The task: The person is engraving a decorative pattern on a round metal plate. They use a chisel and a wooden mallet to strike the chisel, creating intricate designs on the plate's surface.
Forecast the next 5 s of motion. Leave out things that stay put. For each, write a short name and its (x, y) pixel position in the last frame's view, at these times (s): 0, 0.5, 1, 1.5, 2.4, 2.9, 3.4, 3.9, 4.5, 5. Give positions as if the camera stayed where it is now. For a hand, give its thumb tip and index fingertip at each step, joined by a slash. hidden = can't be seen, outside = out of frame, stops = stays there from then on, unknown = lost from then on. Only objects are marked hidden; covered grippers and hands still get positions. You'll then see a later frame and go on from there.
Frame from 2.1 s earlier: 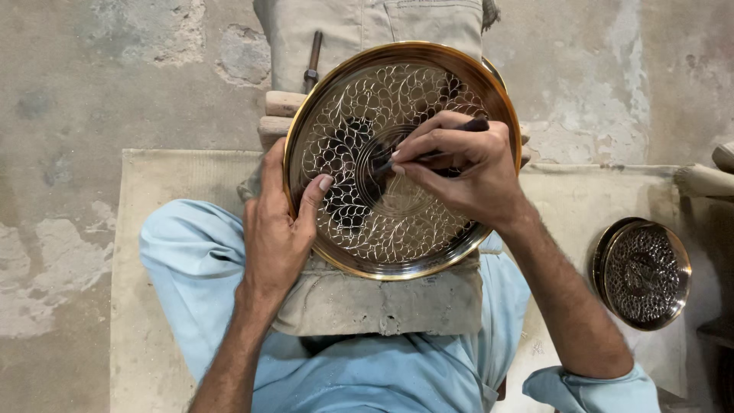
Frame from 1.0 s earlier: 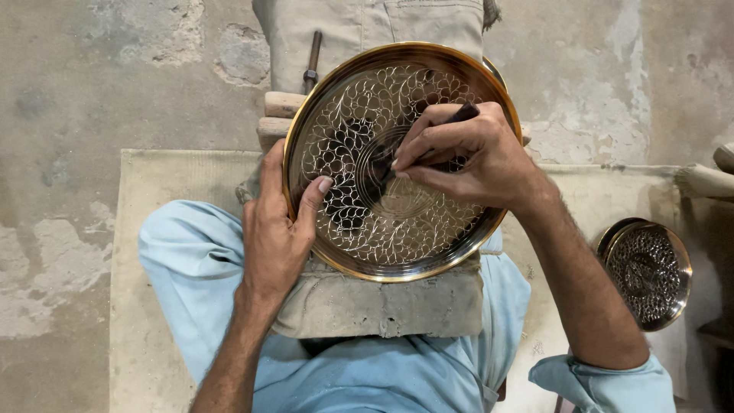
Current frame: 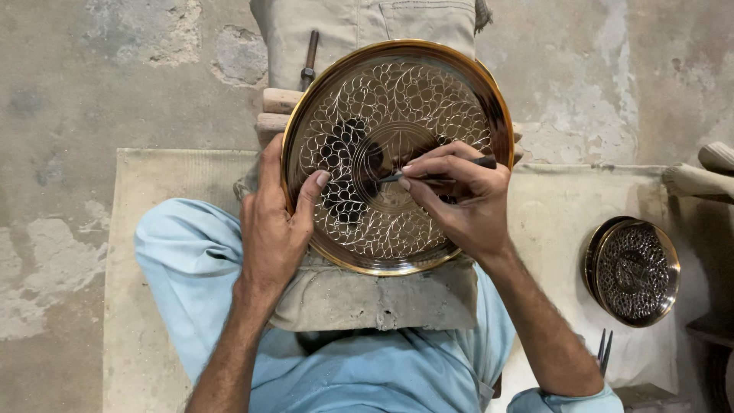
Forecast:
dark metal chisel: (439, 171) (439, 169) (438, 166) (439, 165) (440, 145) (442, 145) (441, 144) (444, 155) (446, 165) (447, 173)
right hand: (408, 183)/(410, 173) (403, 184)/(405, 174) (408, 184)/(407, 175) (409, 189)/(408, 181) (408, 157)/(411, 148) (409, 156)/(411, 150) (411, 159)/(414, 151) (406, 169)/(409, 161) (408, 178)/(411, 170) (413, 189)/(414, 182)

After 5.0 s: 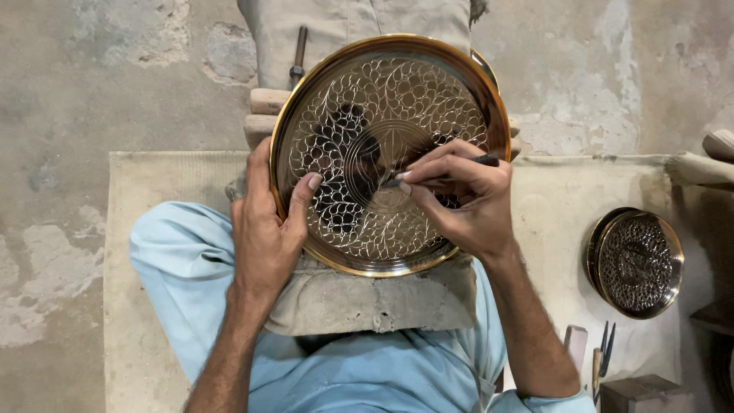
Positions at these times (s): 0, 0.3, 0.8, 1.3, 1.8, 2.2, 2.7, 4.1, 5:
large gold-rimmed engraved plate: (390, 155) (390, 155) (392, 161) (389, 162) (387, 160) (387, 158) (386, 159) (386, 157) (377, 174)
dark metal chisel: (444, 170) (515, 159) (481, 158) (477, 157) (474, 157) (475, 160) (471, 162) (466, 179) (490, 199)
left hand: (311, 178)/(282, 138) (314, 174)/(285, 150) (328, 181)/(295, 148) (327, 184)/(295, 151) (324, 184)/(292, 150) (323, 185)/(290, 149) (321, 183)/(289, 149) (321, 183)/(287, 146) (318, 191)/(283, 137)
right hand: (409, 187)/(411, 180) (474, 158)/(480, 143) (440, 160)/(444, 146) (436, 159)/(441, 145) (434, 159)/(438, 149) (434, 161)/(436, 152) (431, 162)/(438, 152) (423, 184)/(425, 176) (455, 201)/(452, 189)

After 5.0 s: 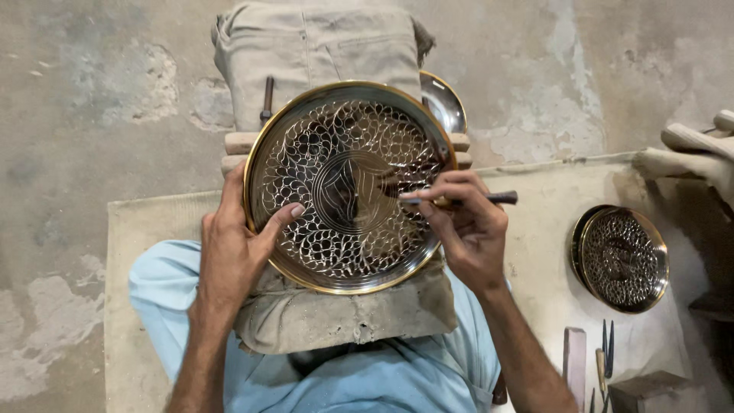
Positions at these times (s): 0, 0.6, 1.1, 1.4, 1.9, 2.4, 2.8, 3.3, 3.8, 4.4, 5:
large gold-rimmed engraved plate: (350, 187) (421, 175) stops
dark metal chisel: (459, 200) (348, 286) (317, 276) (322, 278) (262, 267) (268, 229) (349, 150) (416, 115) (415, 117) (403, 119) (407, 122)
wooden stick mallet: hidden hidden hidden hidden hidden hidden (510, 332) (525, 262) (609, 170) (628, 72) (670, 42)
thin rope: hidden (449, 270) (390, 274) (395, 286) (398, 286) (408, 272) (403, 258) stops
left hand: (297, 207)/(261, 160) (347, 275)/(360, 272) (339, 283)/(332, 258) (341, 284)/(341, 261) (288, 262)/(286, 251) (296, 220)/(277, 215) (366, 150)/(337, 125) (422, 140)/(412, 85) (417, 140)/(415, 96) (415, 140)/(398, 95) (413, 137)/(403, 98)
right hand: (426, 205)/(422, 194) (402, 330)/(375, 327) (434, 268)/(431, 256) (436, 305)/(438, 290) (472, 223)/(472, 214) (476, 216)/(466, 227) (504, 272)/(508, 252) (513, 268)/(519, 260) (552, 223)/(580, 190) (551, 147)/(597, 62) (595, 102)/(600, 5)

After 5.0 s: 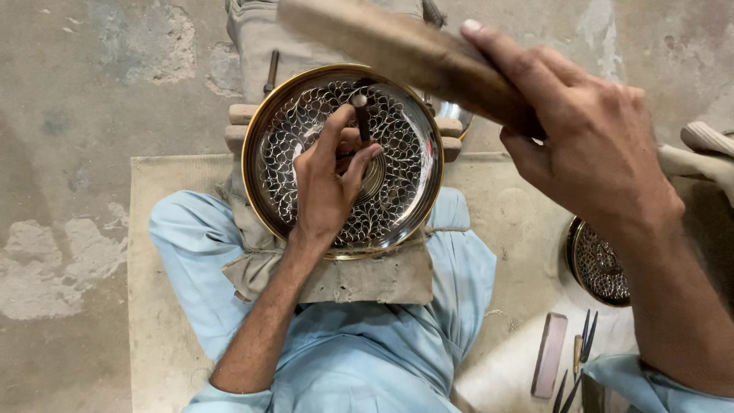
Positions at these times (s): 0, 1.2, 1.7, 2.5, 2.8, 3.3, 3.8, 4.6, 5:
dark metal chisel: (365, 128) (399, 135) (388, 123) (384, 117) (383, 119) (379, 114) (378, 116) (345, 141) (331, 147)
wooden stick mallet: (464, 78) (511, 140) (501, 107) (511, 128) (532, 94) (531, 84) (513, 94) (463, 121) (359, 128)
left hand: (373, 142)/(358, 107) (390, 155)/(408, 111) (384, 141)/(390, 100) (381, 137)/(389, 94) (379, 139)/(387, 93) (377, 133)/(381, 88) (377, 134)/(378, 96) (358, 148)/(336, 124) (356, 152)/(330, 142)
right hand: (510, 118)/(486, 35) (533, 162)/(520, 105) (536, 138)/(528, 74) (517, 171)/(533, 106) (544, 134)/(562, 68) (531, 129)/(556, 48) (532, 140)/(527, 50) (513, 94)/(426, 74) (467, 106)/(394, 77)

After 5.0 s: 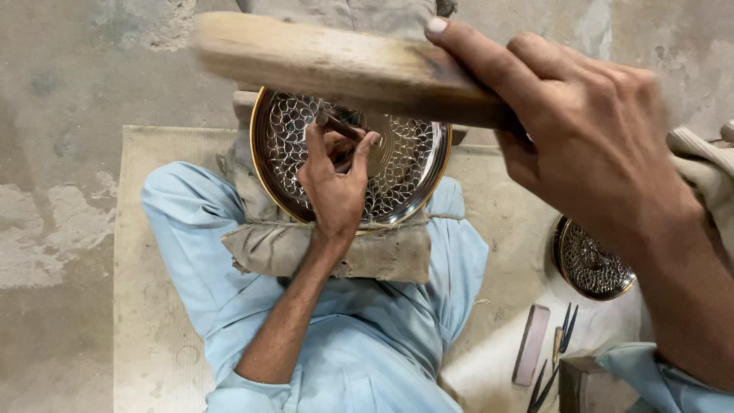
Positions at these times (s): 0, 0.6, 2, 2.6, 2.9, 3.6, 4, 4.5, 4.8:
dark metal chisel: (344, 130) (368, 122) (399, 101) (402, 99) (402, 100) (403, 106) (399, 106) (380, 103) (364, 110)
wooden stick mallet: (442, 83) (530, 102) (514, 104) (566, 104) (533, 117) (546, 115) (550, 104) (549, 82) (540, 74)
left hand: (369, 137)/(344, 124) (382, 135)/(360, 101) (387, 115)/(406, 83) (393, 120)/(411, 77) (391, 117)/(411, 80) (392, 125)/(411, 83) (386, 123)/(405, 85) (379, 119)/(379, 81) (369, 131)/(357, 89)
right hand: (502, 90)/(439, 53) (555, 91)/(494, 60) (544, 137)/(534, 79) (538, 135)/(563, 76) (534, 146)/(541, 82) (537, 140)/(555, 95) (542, 135)/(555, 77) (549, 110)/(545, 54) (545, 91)/(502, 52)

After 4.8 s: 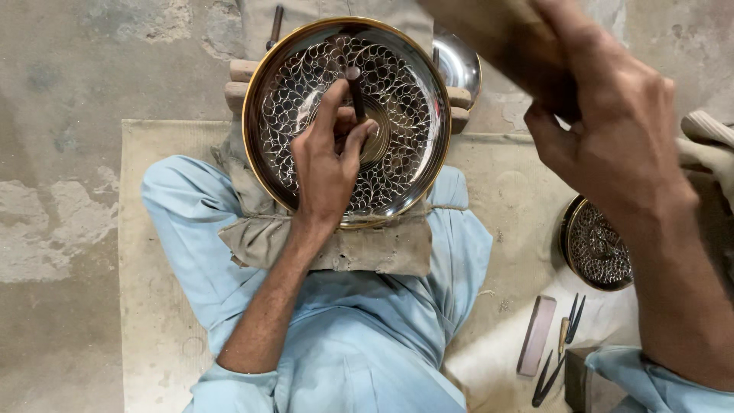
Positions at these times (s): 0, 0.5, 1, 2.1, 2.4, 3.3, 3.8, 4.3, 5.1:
dark metal chisel: (358, 102) (338, 121) (340, 122) (351, 121) (363, 103) (407, 117) (397, 100) (400, 102) (367, 102)
wooden stick mallet: (539, 60) (427, 77) (483, 95) (529, 91) (508, 68) (506, 144) (522, 150) (525, 117) (518, 120)
left hand: (365, 124)/(349, 81) (360, 132)/(332, 109) (364, 133)/(340, 114) (369, 127)/(344, 105) (374, 123)/(360, 86) (394, 136)/(419, 98) (385, 124)/(402, 82) (386, 123)/(407, 85) (374, 121)/(366, 80)
right hand: (545, 78)/(496, 37) (498, 92)/(438, 43) (506, 92)/(451, 54) (522, 79)/(464, 43) (546, 83)/(511, 39) (524, 167)/(530, 121) (508, 186)/(540, 133) (550, 146)/(557, 87) (532, 161)/(542, 97)

